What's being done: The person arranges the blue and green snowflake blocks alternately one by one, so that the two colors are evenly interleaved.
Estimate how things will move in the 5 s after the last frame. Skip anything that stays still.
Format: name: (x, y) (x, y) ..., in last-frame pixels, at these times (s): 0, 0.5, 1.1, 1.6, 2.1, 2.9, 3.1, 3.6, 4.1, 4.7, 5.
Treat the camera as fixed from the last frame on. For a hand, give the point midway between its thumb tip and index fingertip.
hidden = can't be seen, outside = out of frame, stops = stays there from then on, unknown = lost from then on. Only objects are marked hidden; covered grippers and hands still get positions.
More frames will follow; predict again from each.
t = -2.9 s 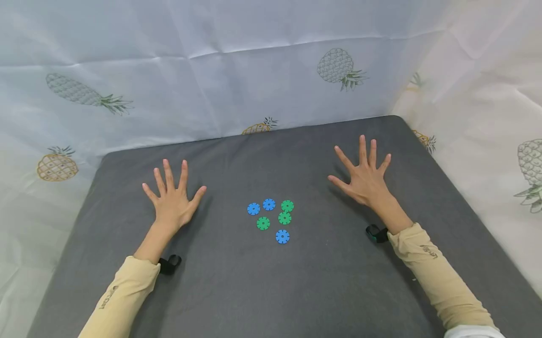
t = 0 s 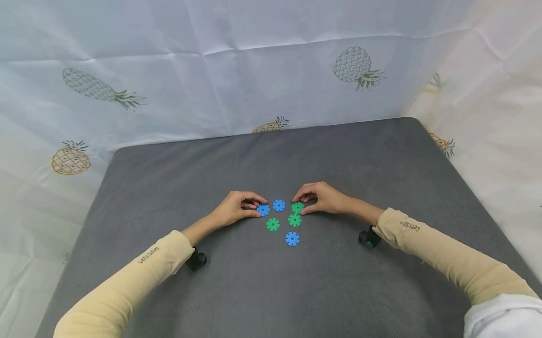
blue snowflake block: (263, 209) (262, 210) (261, 212) (258, 210) (259, 209) (252, 196) (248, 192) (244, 190) (235, 174) (236, 167) (237, 169)
left hand: (263, 212) (263, 213) (264, 214) (261, 213) (261, 211) (254, 198) (250, 195) (244, 191) (236, 175) (236, 167) (237, 168)

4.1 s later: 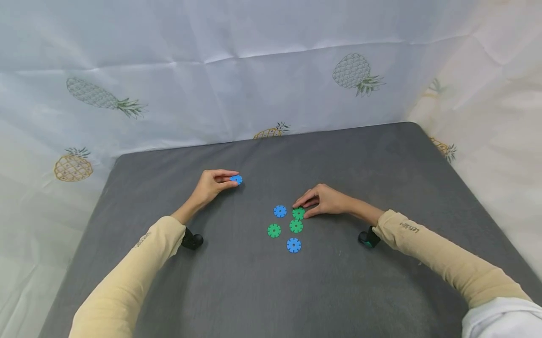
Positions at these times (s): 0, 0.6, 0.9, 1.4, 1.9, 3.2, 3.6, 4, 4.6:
blue snowflake block: (236, 179) (237, 173) (238, 174) (238, 174) (238, 174) (244, 174) stops
green snowflake block: (298, 214) (298, 214) (298, 214) (298, 214) (298, 214) (298, 214) (299, 213) (299, 211) (305, 203)
left hand: (236, 180) (237, 173) (238, 173) (239, 174) (238, 174) (241, 174) stops

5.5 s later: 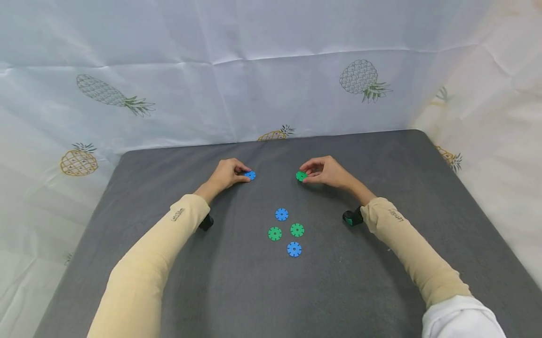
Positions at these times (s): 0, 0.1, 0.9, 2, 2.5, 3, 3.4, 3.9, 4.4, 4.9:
green snowflake block: (302, 176) (299, 171) (292, 172) (276, 171) (269, 171) (264, 173) stops
right hand: (303, 177) (301, 171) (292, 172) (275, 172) (268, 171) (263, 173) (262, 174) (265, 171) (265, 172) (261, 173)

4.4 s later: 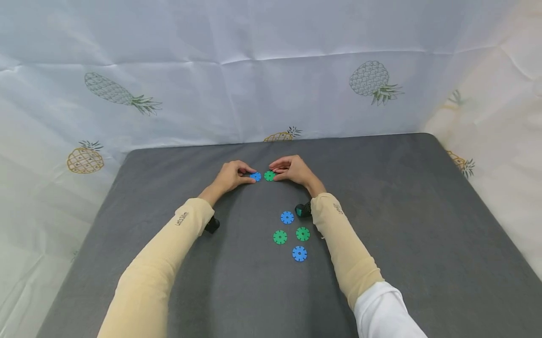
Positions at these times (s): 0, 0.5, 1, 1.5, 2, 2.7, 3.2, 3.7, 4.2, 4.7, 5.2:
right hand: (271, 173) (267, 175) (266, 175) (273, 169) (288, 167) (295, 189) (298, 209) (294, 217) (289, 219) stops

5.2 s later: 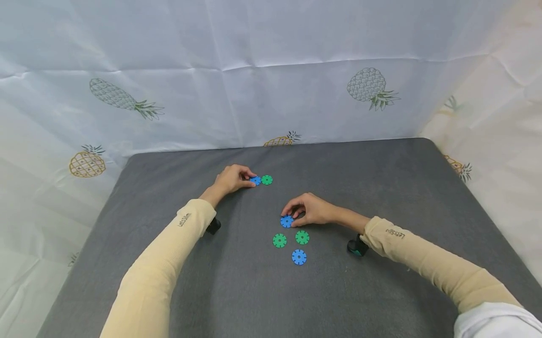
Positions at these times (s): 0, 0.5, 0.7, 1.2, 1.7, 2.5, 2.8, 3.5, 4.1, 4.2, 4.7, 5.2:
blue snowflake block: (287, 222) (290, 217) (290, 216) (288, 211) (291, 201) (291, 194) (290, 189) (288, 181) (284, 178) stops
right hand: (287, 224) (287, 221) (288, 220) (287, 214) (291, 205) (291, 196) (290, 190) (287, 182) (283, 179) stops

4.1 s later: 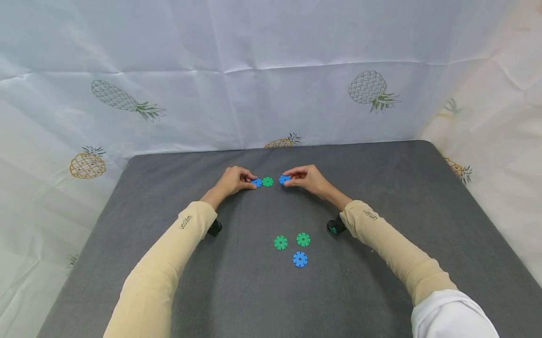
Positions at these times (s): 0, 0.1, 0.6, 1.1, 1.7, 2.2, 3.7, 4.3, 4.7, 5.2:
right hand: (284, 180) (284, 180) (279, 178) (280, 180) (284, 181) (284, 180) (279, 181) (281, 179) (286, 179) (292, 192)

